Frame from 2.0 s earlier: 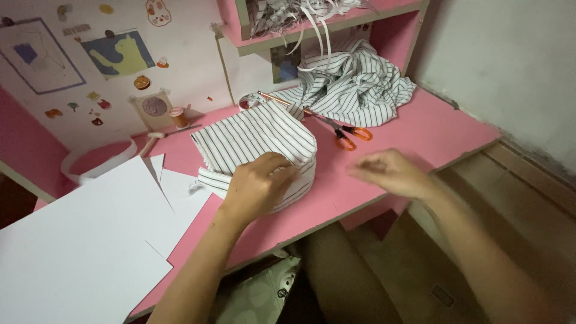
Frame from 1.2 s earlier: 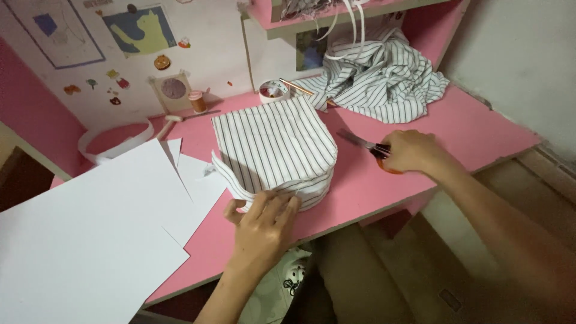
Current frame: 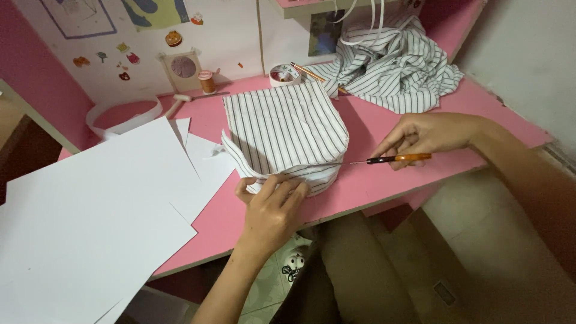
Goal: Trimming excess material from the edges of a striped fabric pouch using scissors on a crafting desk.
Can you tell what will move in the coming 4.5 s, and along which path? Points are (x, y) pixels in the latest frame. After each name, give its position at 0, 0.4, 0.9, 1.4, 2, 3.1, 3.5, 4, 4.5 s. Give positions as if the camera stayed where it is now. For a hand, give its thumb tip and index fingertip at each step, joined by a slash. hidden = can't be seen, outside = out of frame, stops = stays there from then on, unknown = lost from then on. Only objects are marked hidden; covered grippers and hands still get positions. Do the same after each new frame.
striped fabric pouch: (286, 135) (286, 135) (286, 136) (301, 140) stops
orange-handled scissors: (378, 160) (376, 164) (373, 163) (409, 161) (390, 136) (390, 136) (390, 136) hidden hidden
left hand: (287, 189)/(303, 191) (292, 187)/(303, 191) (285, 189)/(302, 190) (306, 171)/(304, 175) (371, 66)/(373, 70) (367, 119)/(361, 121) (348, 30)/(352, 30) outside outside
right hand: (397, 164)/(372, 163) (393, 169)/(368, 165) (389, 169)/(365, 165) (423, 170)/(410, 156) (360, 136)/(352, 124) (386, 121)/(375, 119) (386, 115)/(380, 113) (383, 129)/(376, 118) (380, 139)/(373, 133)

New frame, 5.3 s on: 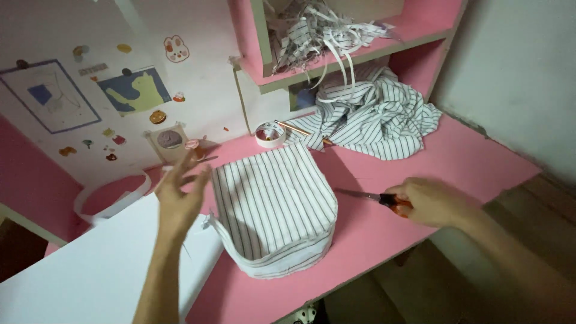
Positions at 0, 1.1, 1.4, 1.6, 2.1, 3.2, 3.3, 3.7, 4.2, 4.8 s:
striped fabric pouch: (275, 210) (283, 213) (284, 214) (283, 217) (282, 217) (282, 218) (282, 218) (286, 219) (286, 219) (296, 227)
orange-handled scissors: (383, 199) (363, 216) (360, 216) (364, 216) (358, 213) (351, 202) (348, 198) (342, 187) (337, 187) (354, 175)
left hand: (211, 167)/(193, 149) (228, 194)/(211, 166) (230, 195)/(213, 168) (231, 196)/(216, 171) (231, 192)/(218, 167) (229, 195)/(219, 171) (229, 194)/(218, 171) (229, 194)/(217, 171) (226, 196)/(216, 177) (233, 203)/(227, 176)
right hand: (402, 217)/(389, 203) (361, 238)/(356, 210) (364, 236)/(354, 208) (370, 234)/(358, 210) (351, 227)/(341, 200) (348, 219)/(343, 198) (348, 216)/(339, 197) (344, 200)/(337, 184) (339, 199)/(335, 184) (357, 189)/(353, 174)

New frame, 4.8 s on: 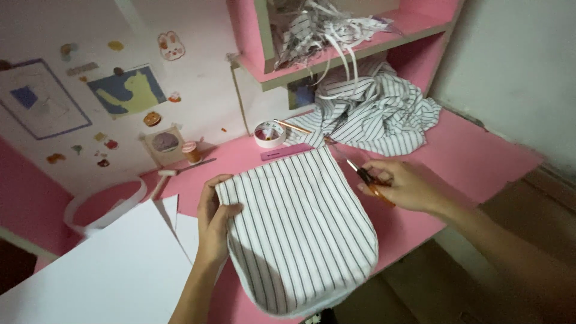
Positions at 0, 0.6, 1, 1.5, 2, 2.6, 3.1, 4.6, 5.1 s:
striped fabric pouch: (299, 229) (306, 239) (301, 236) (285, 227) (265, 205) (262, 176) (303, 166) (284, 200) (283, 186)
orange-handled scissors: (363, 175) (364, 179) (359, 177) (357, 136) (376, 127) (358, 165) (392, 126) (340, 142) (348, 129)
left hand: (238, 208)/(230, 179) (245, 212)/(240, 181) (242, 213)/(238, 185) (218, 214)/(203, 172) (203, 202)/(183, 168) (205, 204)/(168, 191) (263, 223)/(239, 173) (265, 139)/(263, 138) (245, 143)/(243, 134)
right hand: (367, 188)/(362, 173) (367, 198)/(365, 174) (363, 194)/(362, 179) (334, 156)/(342, 134) (349, 146)/(363, 124) (346, 151)/(327, 158) (370, 130)/(370, 118) (349, 145)/(331, 137) (341, 145)/(334, 109)

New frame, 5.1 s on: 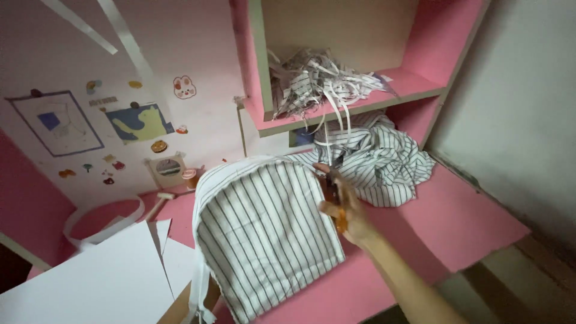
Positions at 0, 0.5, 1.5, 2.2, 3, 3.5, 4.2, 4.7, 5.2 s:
striped fabric pouch: (265, 236) (273, 209) (264, 227) (276, 236) (273, 243) (268, 245) (263, 242) stops
orange-handled scissors: (331, 191) (344, 168) (322, 146) (315, 148) (330, 170) (355, 211) (340, 214) stops
left hand: (236, 188)/(237, 178) (186, 190)/(196, 167) (248, 160)/(260, 161) (210, 132)/(234, 137) (247, 185)/(257, 182) (246, 181)/(255, 179) (241, 180)/(248, 178) (245, 180)/(254, 176) (244, 181)/(253, 177)
right hand: (322, 208)/(322, 168) (321, 186)/(332, 168) (292, 164)/(306, 136) (288, 167)/(303, 153) (307, 175)/(314, 165) (342, 227)/(344, 204) (331, 228)/(332, 214) (337, 230)/(335, 214) (337, 229)/(337, 209)

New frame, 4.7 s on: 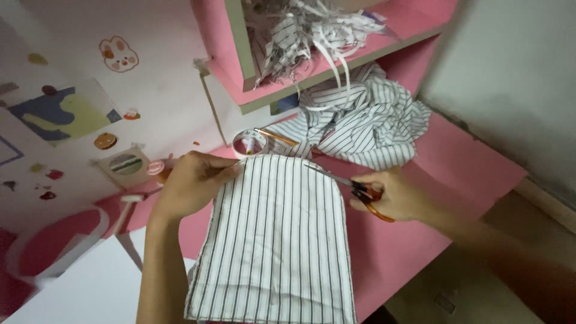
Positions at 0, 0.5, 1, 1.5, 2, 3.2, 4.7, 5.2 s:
striped fabric pouch: (275, 241) (273, 244) (270, 255) (269, 260) (287, 262) (290, 275) (286, 280) (283, 281)
orange-handled scissors: (360, 190) (356, 189) (356, 188) (358, 189) (371, 191) (354, 190) (342, 186) (341, 185)
left hand: (238, 170)/(247, 163) (237, 172)/(247, 164) (243, 179)/(254, 170) (245, 183)/(254, 172) (260, 188)/(270, 178) (264, 196)/(274, 187) (260, 200)/(271, 191) (257, 200)/(269, 191)
right hand: (351, 207)/(345, 188) (350, 206)/(346, 182) (355, 205)/(343, 180) (364, 210)/(350, 183) (376, 211)/(359, 182) (366, 204)/(341, 179) (359, 198)/(331, 180) (362, 194)/(328, 175)

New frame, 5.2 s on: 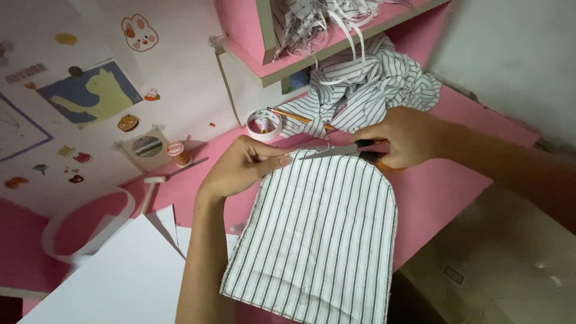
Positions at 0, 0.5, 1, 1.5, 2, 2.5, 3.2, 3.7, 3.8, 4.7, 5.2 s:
striped fabric pouch: (315, 237) (320, 234) (320, 228) (323, 227) (325, 233) (340, 230) (323, 252) (328, 257) stops
orange-handled scissors: (362, 149) (367, 147) (363, 148) (367, 143) (348, 137) (411, 144) (427, 183) (401, 191) (402, 185) (393, 181) (387, 178)
left hand: (286, 164)/(296, 155) (293, 164)/(303, 157) (292, 163)/(303, 155) (295, 162)/(305, 157) (301, 168)/(311, 162) (253, 203)/(262, 185) (252, 220)/(259, 211) (257, 227)/(266, 215) (255, 227)/(264, 216) (262, 233)/(274, 219) (261, 235)/(271, 222)
right hand: (383, 157)/(348, 141) (391, 156)/(355, 142) (382, 157)/(349, 138) (381, 153)/(352, 138) (347, 163)/(337, 143) (378, 160)/(394, 156) (419, 206)/(420, 178) (408, 215)/(391, 188) (407, 211)/(394, 185) (407, 203)/(382, 176) (401, 190)/(377, 172)

